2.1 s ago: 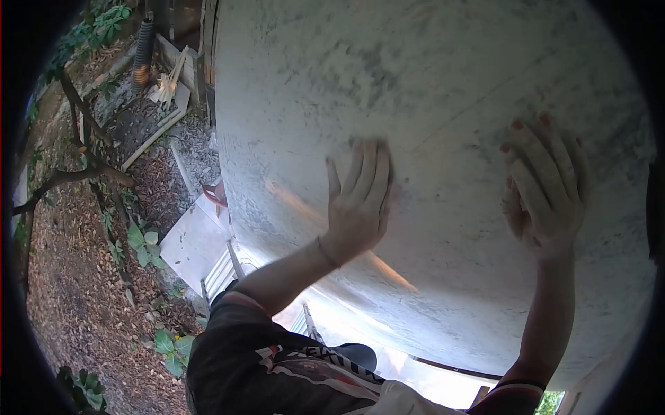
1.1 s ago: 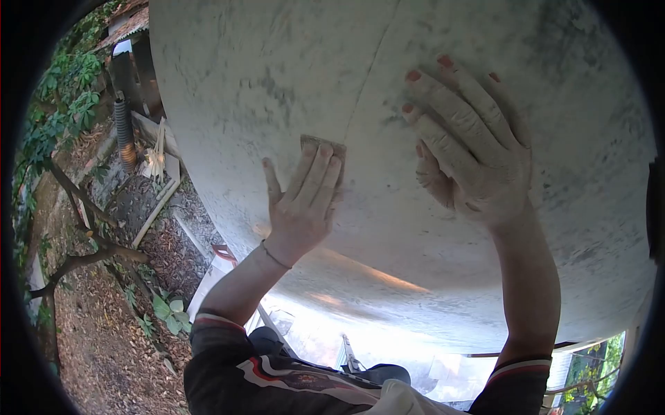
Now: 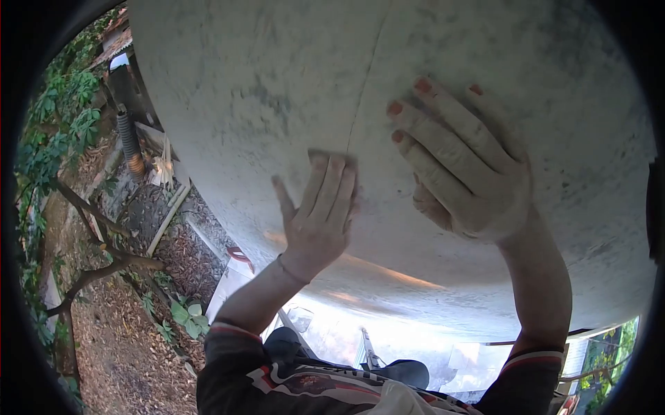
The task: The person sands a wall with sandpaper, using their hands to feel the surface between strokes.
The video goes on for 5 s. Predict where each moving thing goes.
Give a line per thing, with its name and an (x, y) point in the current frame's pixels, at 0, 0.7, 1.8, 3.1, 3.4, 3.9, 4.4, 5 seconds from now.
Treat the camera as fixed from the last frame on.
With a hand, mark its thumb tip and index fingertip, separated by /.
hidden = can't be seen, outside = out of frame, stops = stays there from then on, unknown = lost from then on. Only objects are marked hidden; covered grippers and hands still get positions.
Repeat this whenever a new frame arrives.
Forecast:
folded brown sandpaper: (332, 170) (325, 159) (257, 68) (263, 9) (223, 73) outside outside outside
left hand: (354, 200)/(349, 164) (353, 184)/(340, 141) (292, 94)/(273, 47) (273, 56)/(277, 9) (243, 99)/(232, 60) (220, 18)/outside outside outside
right hand: (434, 165)/(412, 147) (452, 165)/(442, 131) (454, 170)/(437, 138) (477, 130)/(466, 110) (485, 142)/(477, 122) (315, 37)/(275, 11) outside outside

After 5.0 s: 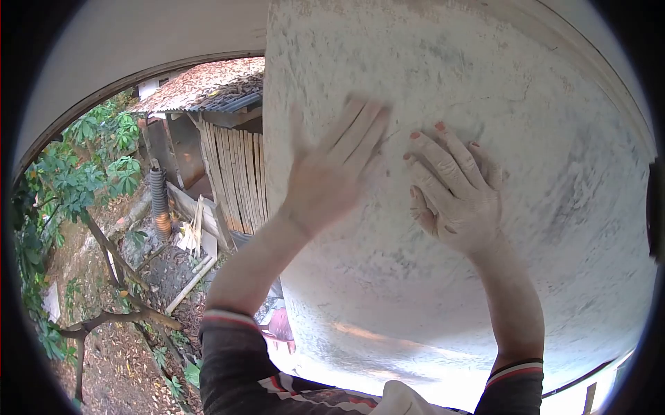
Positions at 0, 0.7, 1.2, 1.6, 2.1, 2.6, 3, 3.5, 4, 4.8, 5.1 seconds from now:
folded brown sandpaper: (364, 116) (360, 135) (295, 340) (323, 338) (381, 364) (406, 366) (444, 385) (453, 404) (435, 393) (398, 373) (411, 381)
left hand: (370, 165)/(373, 127) (370, 177)/(375, 136) (300, 347)/(301, 336) (322, 335)/(329, 331) (369, 360)/(378, 356) (400, 381)/(406, 354) (429, 396)/(440, 382) (445, 409)/(448, 400) (423, 395)/(425, 391) (384, 388)/(385, 374) (396, 395)/(405, 378)
right hand: (428, 186)/(420, 168) (440, 191)/(435, 171) (440, 213)/(430, 201) (375, 344)/(372, 331) (388, 369)/(389, 368) (420, 362)/(417, 367) (450, 391)/(454, 388) (462, 402)/(461, 398) (448, 394)/(444, 389) (411, 371)/(400, 369) (428, 378)/(415, 375)

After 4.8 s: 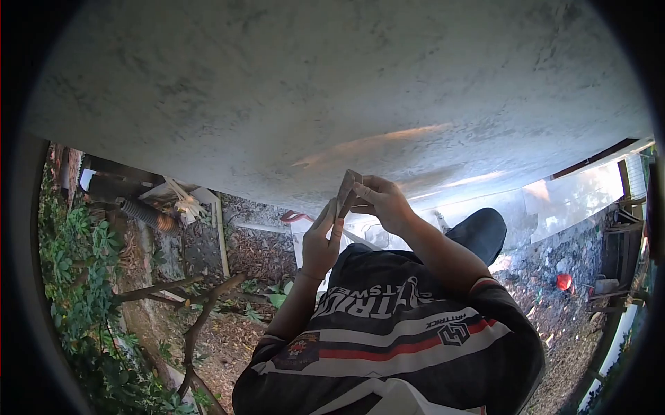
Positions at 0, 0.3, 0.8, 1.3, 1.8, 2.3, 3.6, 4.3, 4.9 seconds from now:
folded brown sandpaper: (348, 193) (372, 194) (414, 193) (432, 198) (436, 185) (438, 159) (482, 122) (505, 104) (508, 117)
left hand: (340, 220)/(334, 201) (369, 220)/(359, 194) (401, 206)/(401, 199) (427, 213)/(440, 215) (339, 149)/(340, 149) outside outside outside outside
right hand: (358, 183)/(351, 185) (389, 181)/(376, 183) (428, 186)/(418, 183) (441, 180)/(429, 182) (442, 172)/(435, 173) (444, 147)/(444, 155) (488, 115)/(489, 126) (511, 100)/(510, 115) (515, 111)/(514, 127)

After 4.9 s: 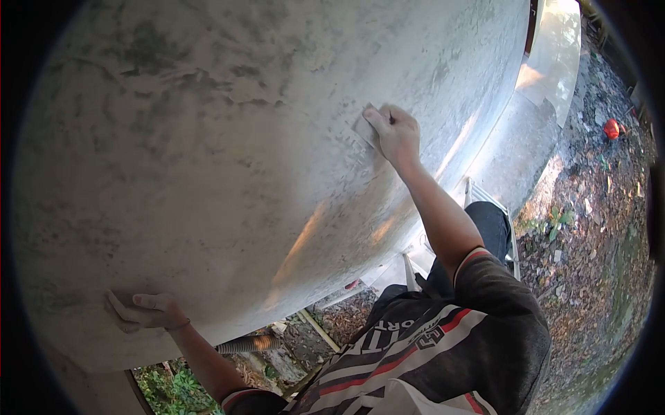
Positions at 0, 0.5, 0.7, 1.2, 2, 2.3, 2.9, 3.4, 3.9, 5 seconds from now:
folded brown sandpaper: (367, 129) (356, 112) (372, 127) (349, 108) (364, 130) (360, 119) (373, 104) (370, 111) (390, 72) (405, 55)
right hand: (368, 111)/(384, 128) (357, 97)/(375, 115) (372, 111)/(382, 127) (357, 96)/(371, 115) (364, 114)/(378, 130) (367, 109)/(379, 126) (378, 91)/(389, 117) (379, 93)/(384, 120) (398, 62)/(402, 88) (412, 43)/(408, 67)

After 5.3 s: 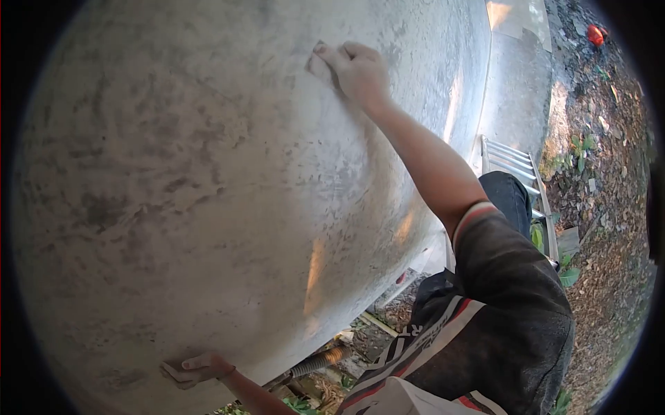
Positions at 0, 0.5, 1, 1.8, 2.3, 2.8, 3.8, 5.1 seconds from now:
folded brown sandpaper: (321, 66) (315, 116) (342, 258) (352, 303) (333, 297) (264, 313) (257, 331) (282, 339)
left hand: (182, 363)/(160, 363) (181, 367)/(160, 364) (186, 380)/(168, 371) (240, 368)/(230, 367) (367, 327)/(368, 322) (276, 358)/(285, 357) (308, 352)/(315, 349) (291, 344)/(287, 335)
right hand: (322, 46)/(335, 71) (305, 95)/(319, 111) (324, 239)/(336, 254) (335, 293)/(355, 299) (318, 291)/(340, 293) (257, 313)/(275, 310) (252, 328)/(251, 327) (294, 350)/(272, 341)

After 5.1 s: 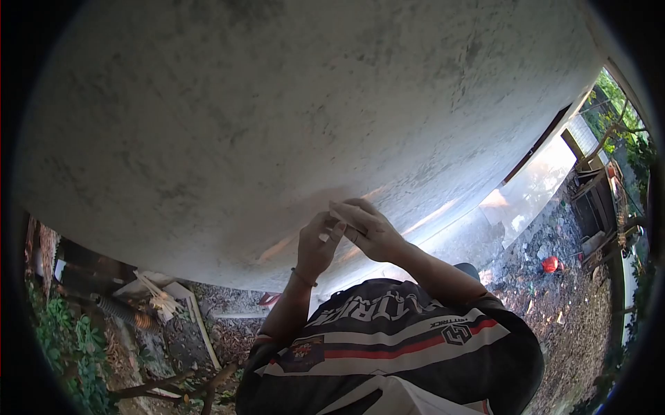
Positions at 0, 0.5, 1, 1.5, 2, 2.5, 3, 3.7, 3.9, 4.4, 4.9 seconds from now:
folded brown sandpaper: (341, 213) (374, 119) (354, 21) outside hidden hidden hidden outside outside outside hidden
left hand: (342, 224)/(338, 216) (246, 170)/(233, 147) (257, 164)/(247, 140) (256, 167)/(246, 141) unknown
right hand: (343, 231)/(336, 205) (375, 139)/(373, 114) (351, 51)/(362, 14) outside unknown

